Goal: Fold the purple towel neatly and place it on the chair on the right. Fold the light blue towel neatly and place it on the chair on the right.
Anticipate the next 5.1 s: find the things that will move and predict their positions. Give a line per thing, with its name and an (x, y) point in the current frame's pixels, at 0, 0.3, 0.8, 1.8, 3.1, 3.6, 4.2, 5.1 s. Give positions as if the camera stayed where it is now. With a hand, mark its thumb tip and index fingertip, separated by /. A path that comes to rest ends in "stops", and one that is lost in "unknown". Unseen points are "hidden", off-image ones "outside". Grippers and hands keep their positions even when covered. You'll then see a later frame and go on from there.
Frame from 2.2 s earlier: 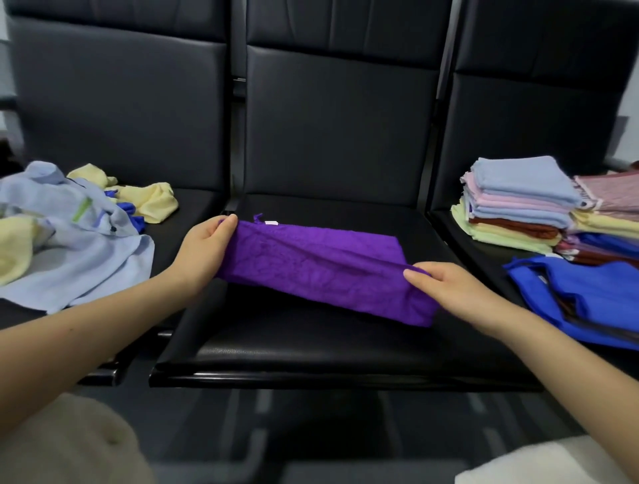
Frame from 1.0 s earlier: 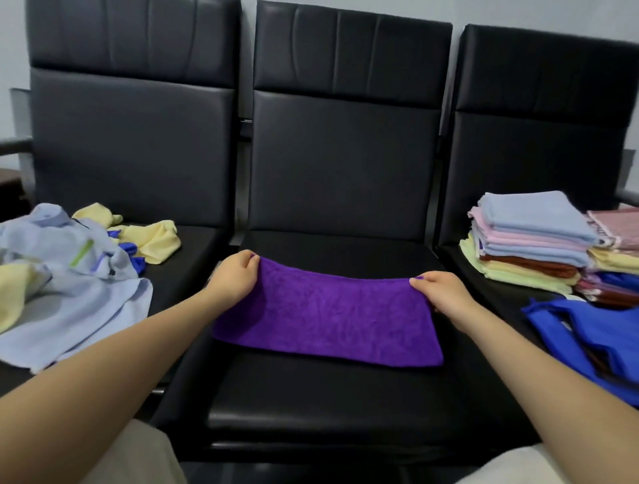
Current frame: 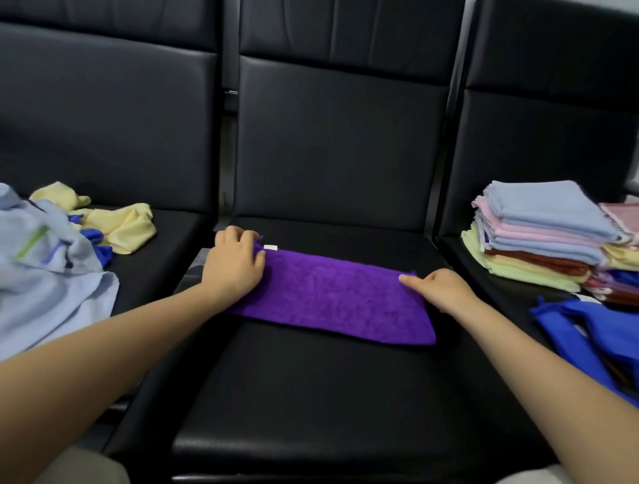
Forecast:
purple towel: (329, 296) (334, 298) (324, 299) (299, 299) outside (593, 323) stops
light blue striped towel: (45, 269) (45, 269) (45, 269) (45, 269) (45, 269) (45, 269) (45, 269) outside
left hand: (261, 248)/(254, 236) (307, 296)/(301, 273) (266, 266)/(277, 275) (259, 264)/(257, 262) (627, 344)/(622, 338) (319, 238)/(324, 228) outside outside
right hand: (397, 276)/(425, 298) (403, 284)/(401, 285) (345, 232)/(339, 238) (339, 282)/(347, 292) outside (389, 276)/(379, 283) (79, 237)/(82, 251) (90, 131)/(74, 133)

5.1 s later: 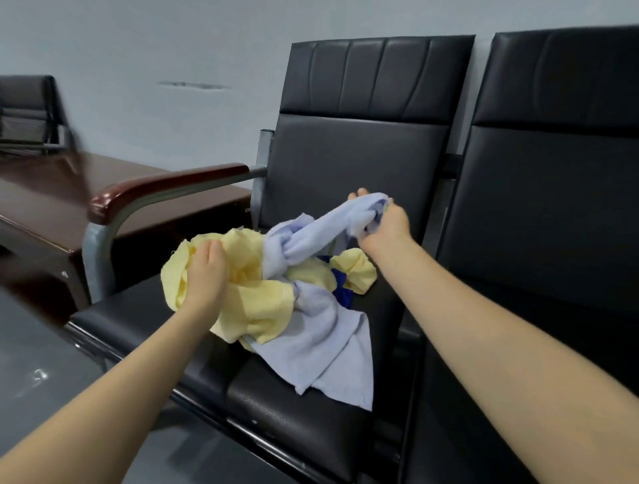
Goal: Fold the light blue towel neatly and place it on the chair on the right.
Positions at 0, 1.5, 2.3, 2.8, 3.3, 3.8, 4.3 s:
light blue striped towel: (315, 294) (630, 251) (624, 450) outside outside outside outside
left hand: (213, 242)/(225, 256) (513, 253)/(522, 278) (517, 348)/(511, 375) (485, 301)/(505, 306) (523, 340)/(485, 319) (505, 359)/(487, 356) (544, 368)/(517, 343)
right hand: (380, 197)/(361, 197) outside (631, 364)/outside outside outside outside outside

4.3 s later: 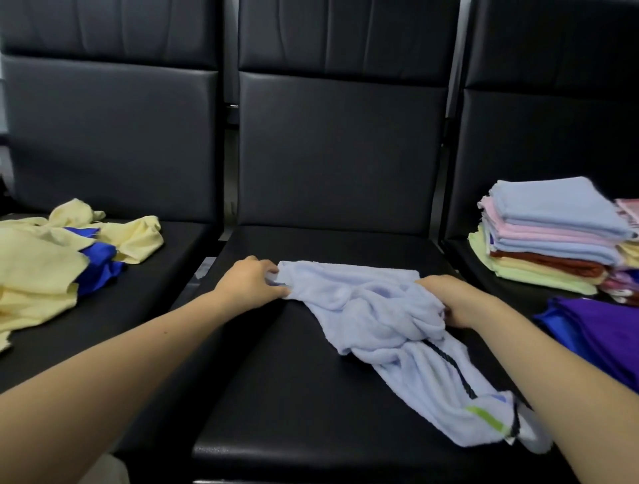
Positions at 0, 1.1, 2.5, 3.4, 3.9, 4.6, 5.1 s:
light blue striped towel: (384, 329) (357, 326) (316, 343) (308, 328) (325, 328) (320, 331) (319, 311)
left hand: (289, 286)/(277, 272) (272, 243)/(254, 242) (253, 298)/(233, 308) (282, 295)/(286, 278) (289, 307)/(284, 301) (270, 275)/(264, 270) (263, 262)/(258, 266)
right hand: (413, 294)/(418, 300) (395, 242)/(408, 246) (340, 311)/(357, 320) (318, 332)/(351, 338) (362, 343)/(414, 342) (372, 326)/(385, 347) (420, 263)/(410, 264)

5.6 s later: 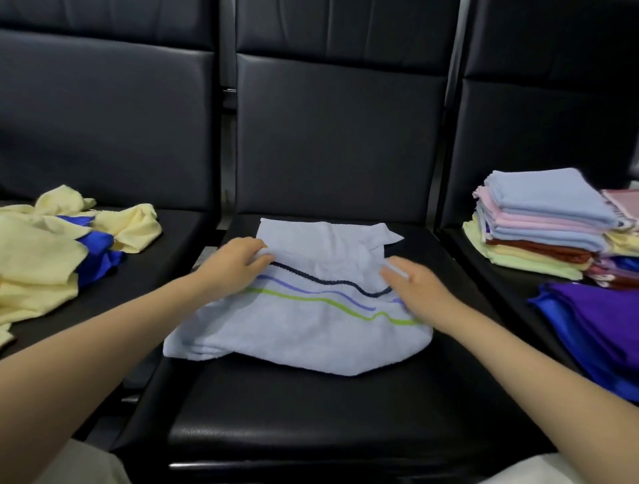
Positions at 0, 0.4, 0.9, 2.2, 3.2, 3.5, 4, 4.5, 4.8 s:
light blue striped towel: (321, 299) (313, 347) (320, 327) (316, 334) (360, 180) (358, 161) (341, 288) (331, 307) (326, 314)
left hand: (269, 255)/(256, 267) (285, 289)/(258, 297) (273, 238)/(261, 244) (260, 256)/(259, 262) (227, 45)/(233, 79) outside (239, 130)/(235, 149) (251, 188)/(249, 198) (254, 229)/(242, 214)
right hand: (382, 272)/(378, 282) (365, 296)/(390, 314) (428, 245)/(423, 245) (404, 255)/(407, 259) (516, 70)/(513, 65) outside (465, 163)/(451, 158) (419, 210)/(409, 205) (400, 246)/(405, 229)

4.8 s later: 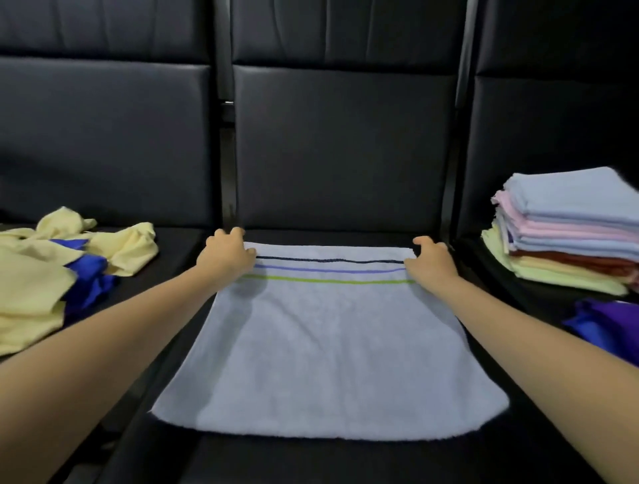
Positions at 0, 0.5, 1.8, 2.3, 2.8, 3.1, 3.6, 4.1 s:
light blue striped towel: (332, 339) (328, 340) (320, 334) (326, 353) (345, 363) (340, 333) (352, 337) (310, 337)
left hand: (250, 248)/(238, 231) (233, 329)/(219, 298) (303, 371)/(278, 352) (234, 331)/(207, 362) (246, 296)/(243, 310) (244, 251)/(249, 249) (311, 312)/(308, 289) (282, 269)/(294, 292)
right hand: (411, 261)/(417, 241) (446, 353)/(444, 335) (392, 372)/(390, 370) (471, 337)/(460, 348) (458, 297)/(452, 305) (444, 275)/(447, 281) (441, 307)/(463, 333) (349, 256)/(338, 263)

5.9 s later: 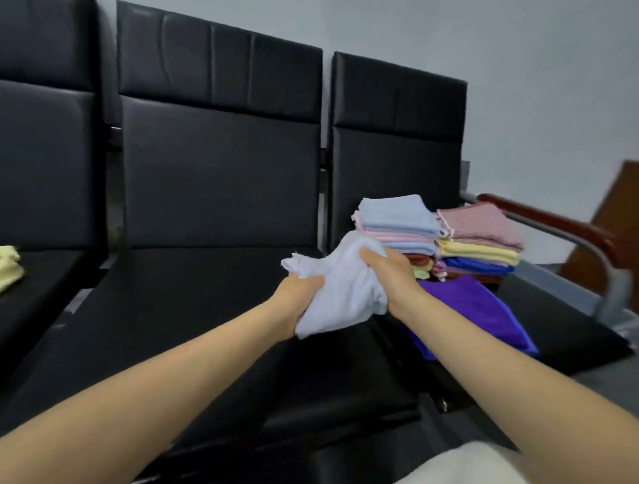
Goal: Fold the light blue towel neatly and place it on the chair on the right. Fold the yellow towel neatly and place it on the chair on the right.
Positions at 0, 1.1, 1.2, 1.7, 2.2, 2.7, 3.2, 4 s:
light blue striped towel: (339, 284) (439, 295) hidden hidden hidden hidden hidden hidden
yellow towel: outside outside outside outside outside outside outside (131, 162)
left hand: (324, 278)/(326, 288) (125, 239)/(135, 241) (67, 243)/(78, 247) outside outside outside outside (18, 220)/(21, 220)
right hand: (359, 256)/(360, 260) (181, 281)/(169, 292) (140, 287)/(126, 300) outside outside outside outside (184, 33)/(153, 27)

